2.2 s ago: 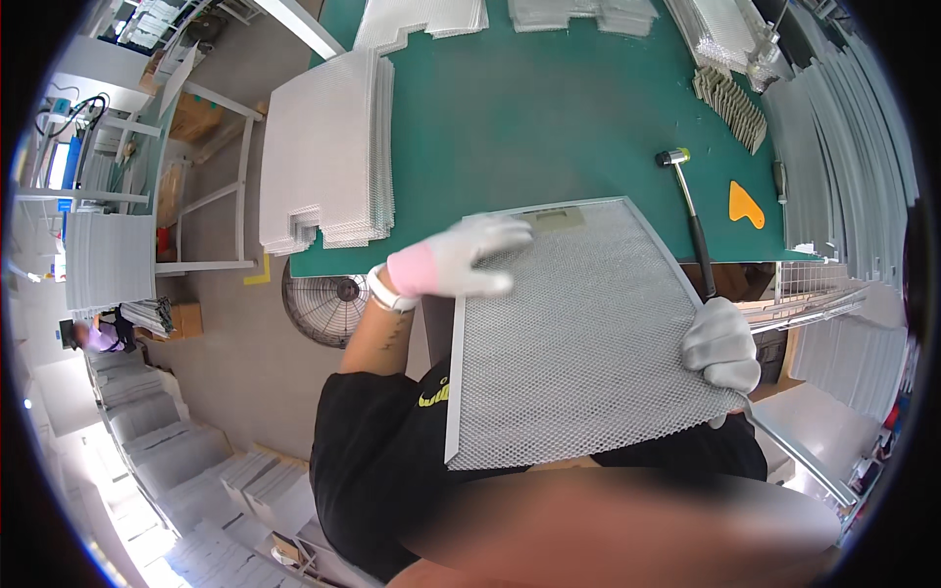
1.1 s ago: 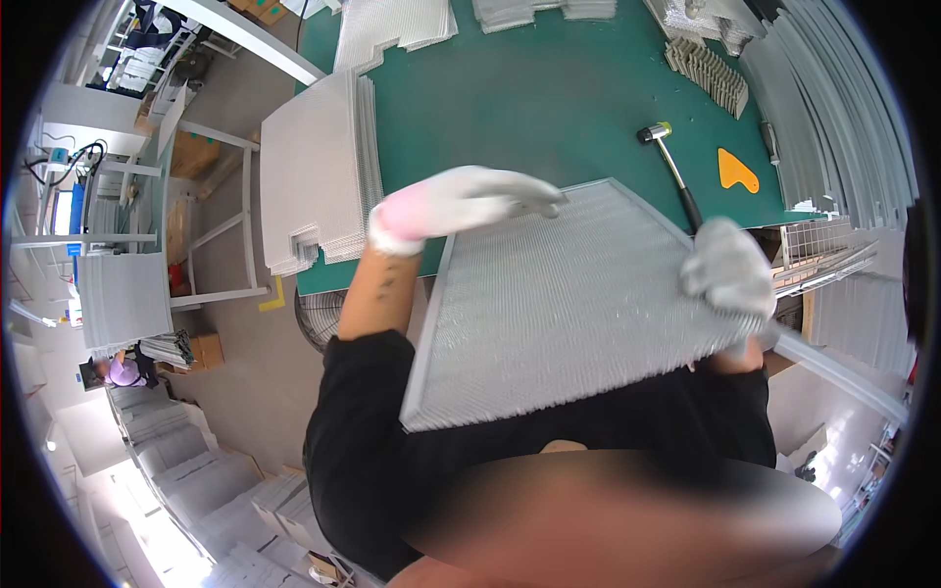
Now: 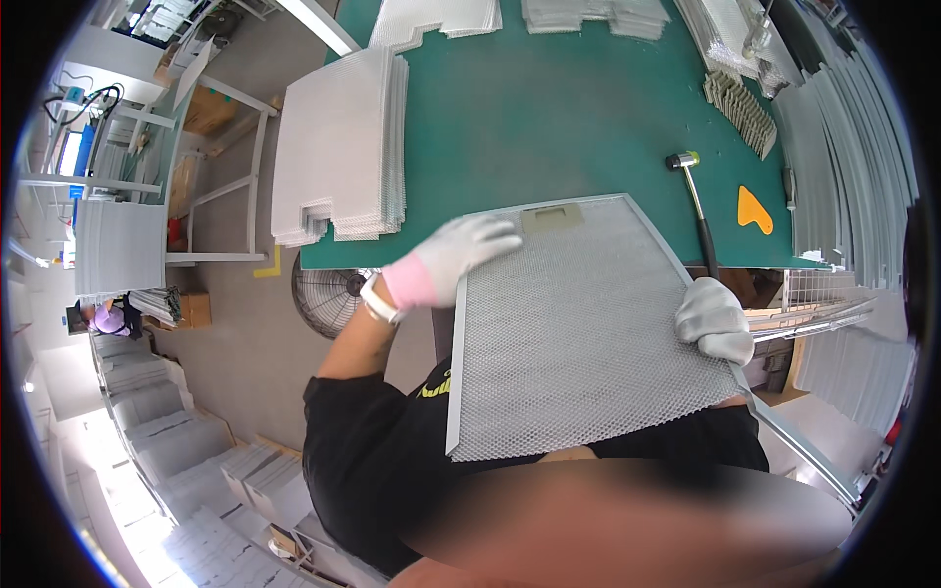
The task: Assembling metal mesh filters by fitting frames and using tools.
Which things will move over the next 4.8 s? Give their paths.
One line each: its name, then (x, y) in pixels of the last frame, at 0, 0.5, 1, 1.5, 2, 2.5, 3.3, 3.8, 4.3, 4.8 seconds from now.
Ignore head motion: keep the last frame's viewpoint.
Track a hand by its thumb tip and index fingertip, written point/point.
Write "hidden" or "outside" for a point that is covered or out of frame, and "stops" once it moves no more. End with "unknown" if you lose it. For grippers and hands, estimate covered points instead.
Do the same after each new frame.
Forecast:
framed metal mesh filter: (576, 326) (568, 322) (541, 175) (555, 147) (548, 162) (529, 178) (519, 162) (517, 156) (514, 161) (522, 134)
left hand: (497, 288)/(521, 243) (477, 241)/(495, 209) (377, 177)/(376, 157) (388, 121)/(388, 109) (393, 107)/(391, 91) (402, 121)/(321, 90) (397, 99)/(357, 78) (390, 96)/(361, 74) (392, 93)/(353, 61) (369, 89)/(339, 62)
right hand: (702, 371)/(705, 343) (703, 352)/(704, 335) (730, 162)/(712, 142) (713, 119)/(718, 46) (697, 132)/(639, 73) (574, 132)/(506, 86) (563, 89)/(473, 52) (567, 94)/(479, 54) (563, 93)/(478, 60) (741, 155)/(754, 113)

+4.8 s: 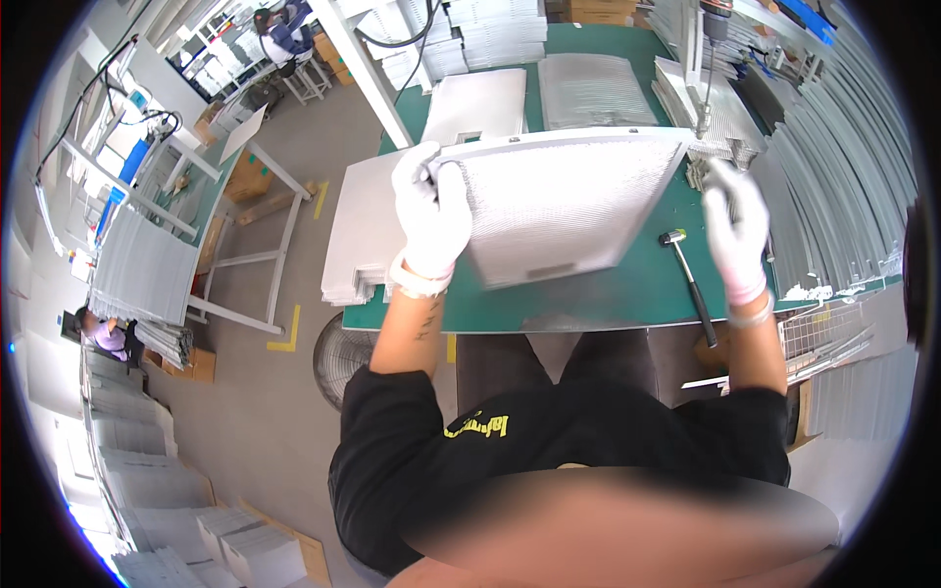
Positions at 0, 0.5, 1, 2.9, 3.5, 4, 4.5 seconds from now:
framed metal mesh filter: (556, 203) (539, 198) (560, 198) (559, 199) (561, 195) (557, 196) (545, 220)
mallet with black handle: (688, 279) (728, 259) (747, 233) (702, 265) stops
orange drill with gray screw feeder: (703, 37) (703, 37) (703, 37) (687, 113) (681, 109) (663, 108) (642, 113)
left hand: (455, 164)/(440, 140) (673, 230)/(694, 206) (691, 214)/(688, 154) (687, 215)/(675, 217) (686, 209)/(681, 202) (679, 218)/(683, 199) (679, 222)/(676, 211)
right hand: (707, 208)/(710, 173) (731, 283)/(733, 249) (779, 262)/(768, 213) outside outside (738, 27)/(694, 19) (740, 59)/(668, 3)

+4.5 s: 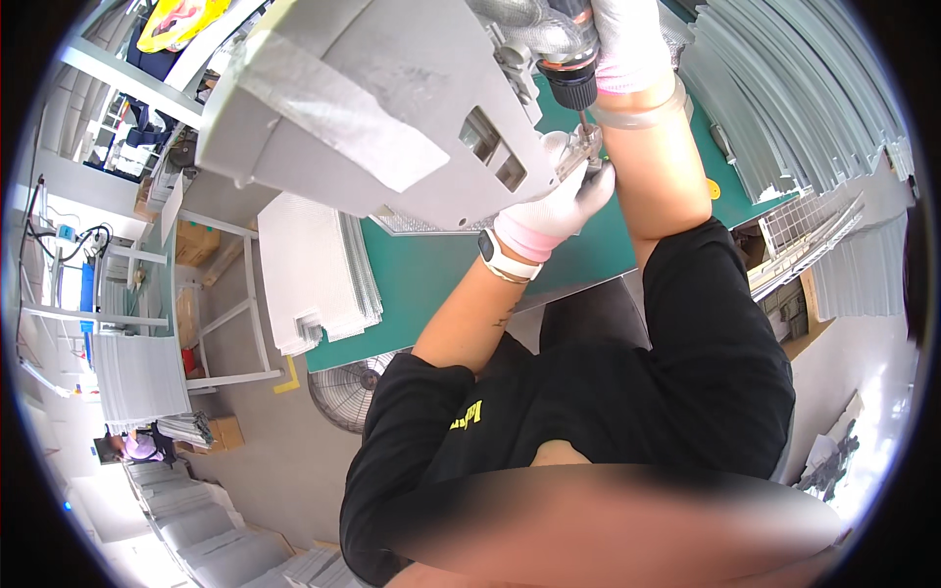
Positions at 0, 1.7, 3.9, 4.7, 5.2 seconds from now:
framed metal mesh filter: (434, 223) (589, 306) (654, 309) (507, 267) (507, 265)
orange drill with gray screw feeder: (434, 96) (524, 172) (582, 228) hidden hidden
left hand: (599, 167)/(590, 157) (559, 315)/(539, 302) (604, 309)/(605, 282) (468, 190)/(442, 159) (457, 380)/(435, 360)
right hand: outside (734, 77)/(667, 88) (648, 255)/(557, 131) unknown

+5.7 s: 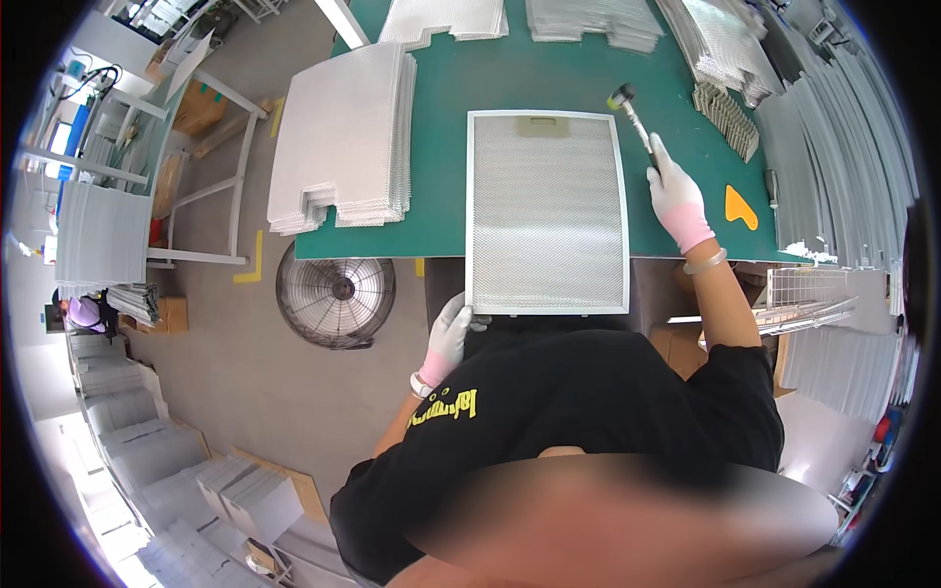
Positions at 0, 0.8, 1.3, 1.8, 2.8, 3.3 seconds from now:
framed metal mesh filter: (545, 210) (539, 216) (546, 206) (563, 154) (566, 154) (564, 217)
mallet with black handle: (648, 147) (509, 129) (682, 149) (561, 220) (682, 280) hidden
left hand: (466, 306)/(477, 291) (480, 317)/(484, 301) (485, 310)/(490, 295) (486, 293)/(494, 279) (542, 236)/(543, 209) (517, 312)/(513, 313)
right hand: (651, 175)/(651, 139) (533, 146)/(513, 115) (685, 178)/(687, 144) (590, 250)/(572, 214) (685, 307)/(685, 275) (653, 164)/(661, 123)

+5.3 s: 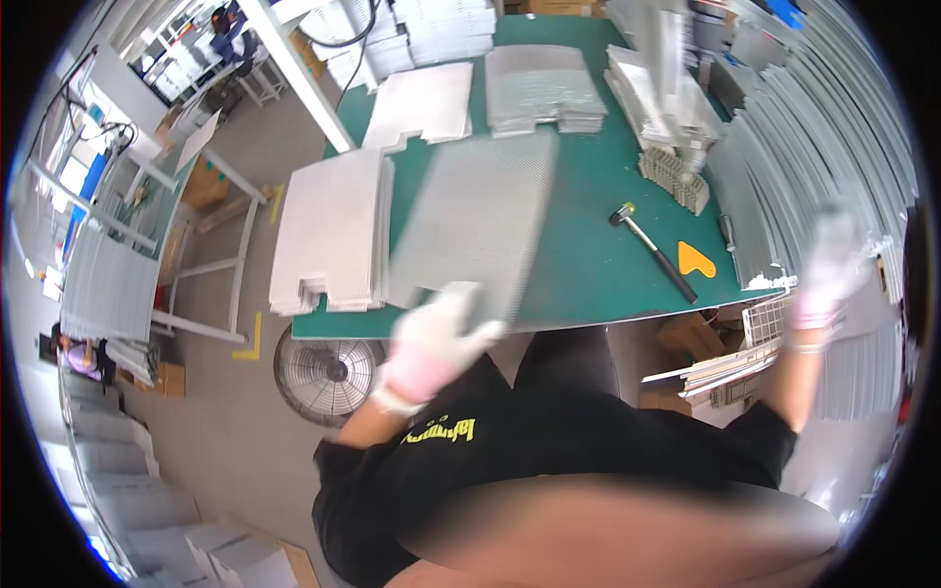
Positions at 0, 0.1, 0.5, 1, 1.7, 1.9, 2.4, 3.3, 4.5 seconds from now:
gray notched mesh sheet: (478, 228) (518, 250) (526, 235) (526, 235) (526, 235) (526, 235) (526, 235) (526, 235) hidden
fine silver notched mesh sheet: (422, 103) (422, 103) (422, 103) (457, 83) (472, 74) (474, 131) (509, 200) (520, 224) (527, 227)
corrugated notched mesh sheet: (541, 85) (541, 85) (541, 85) (541, 85) (541, 85) (541, 85) (541, 85) (541, 85) (567, 84)
left hand: (500, 327)/(475, 287) (566, 354)/(554, 313) (457, 139)/(448, 139) (407, 102)/(402, 100) (385, 124)/(394, 114) (415, 212)/(420, 195) (483, 275)/(453, 229) (485, 285)/(470, 249) (487, 287)/(474, 249)
right hand: (741, 201)/(747, 179) (637, 256)/(630, 235) (567, 259)/(548, 233) (566, 264)/(550, 238) (568, 253)/(555, 233) (639, 198)/(606, 182) (591, 266)/(625, 214) (580, 280)/(593, 247) (608, 108)/(620, 103)

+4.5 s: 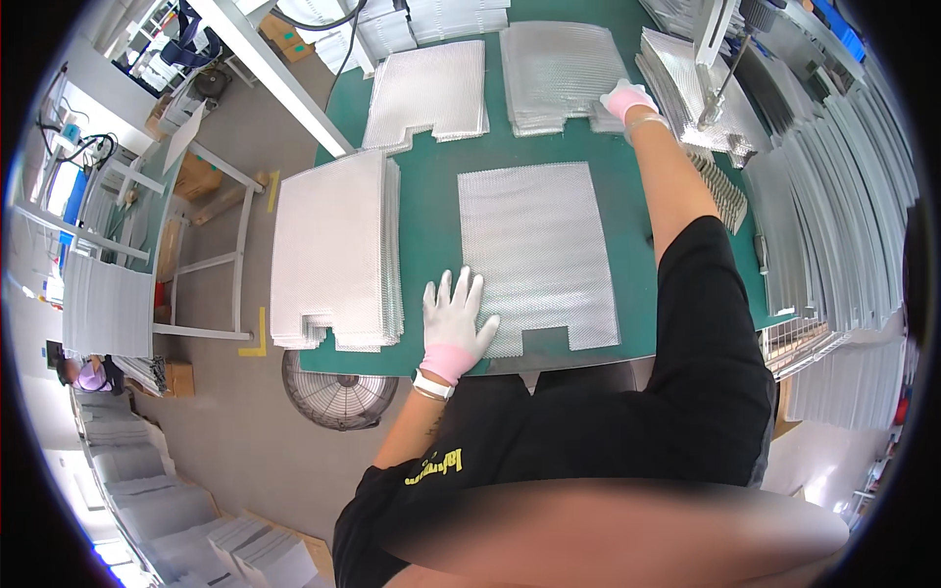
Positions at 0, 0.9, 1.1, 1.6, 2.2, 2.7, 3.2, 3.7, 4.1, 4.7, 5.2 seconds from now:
corrugated notched mesh sheet: (563, 73) (559, 67) (573, 64) (552, 151) (538, 239) (530, 249) stops
left hand: (494, 316)/(475, 275) (494, 315)/(476, 273) (495, 314)/(479, 271) (497, 287)/(464, 247) (497, 314)/(465, 270) unknown
right hand: (609, 96)/(620, 89) (602, 80)/(624, 66) (613, 52)/(655, 36) (636, 192)/(700, 156) (618, 297)/(631, 253) (597, 297)/(605, 264) (595, 294)/(602, 266) (515, 194)/(517, 174) (457, 121)/(478, 102) (439, 131)/(469, 113) (452, 124)/(479, 95)

